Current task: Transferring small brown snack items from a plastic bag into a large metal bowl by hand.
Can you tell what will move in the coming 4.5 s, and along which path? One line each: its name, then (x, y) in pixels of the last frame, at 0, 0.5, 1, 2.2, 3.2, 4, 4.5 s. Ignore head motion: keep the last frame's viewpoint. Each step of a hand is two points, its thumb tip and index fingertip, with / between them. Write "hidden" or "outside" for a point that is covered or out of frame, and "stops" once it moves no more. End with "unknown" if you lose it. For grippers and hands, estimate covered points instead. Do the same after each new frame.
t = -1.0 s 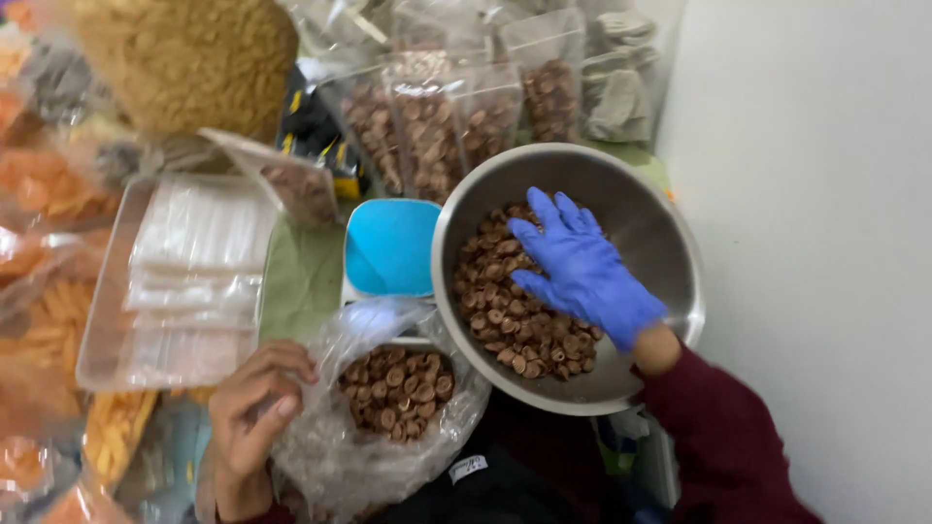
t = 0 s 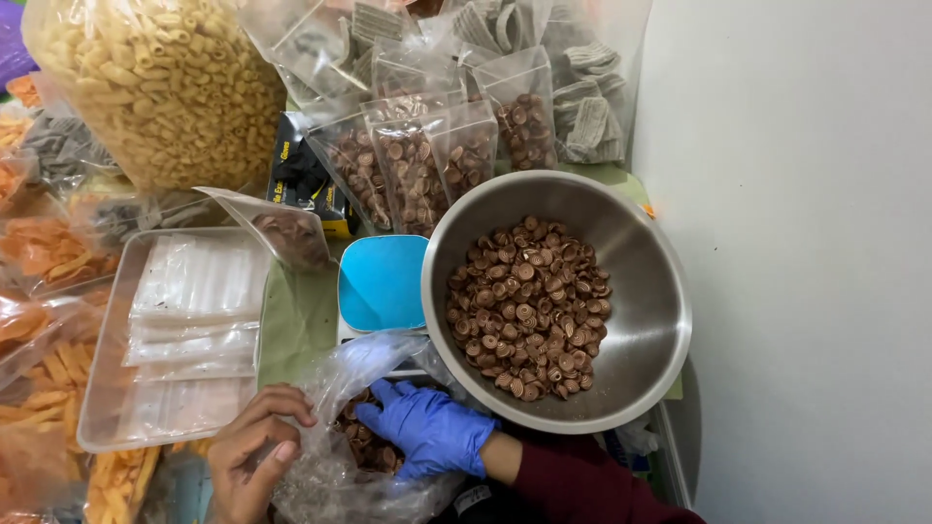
right hand: (385, 491)/(356, 406) (395, 487)/(343, 419) (386, 484)/(328, 427) (387, 469)/(349, 415) (394, 471)/(373, 434) (404, 445)/(380, 431) (382, 448)/(360, 429)

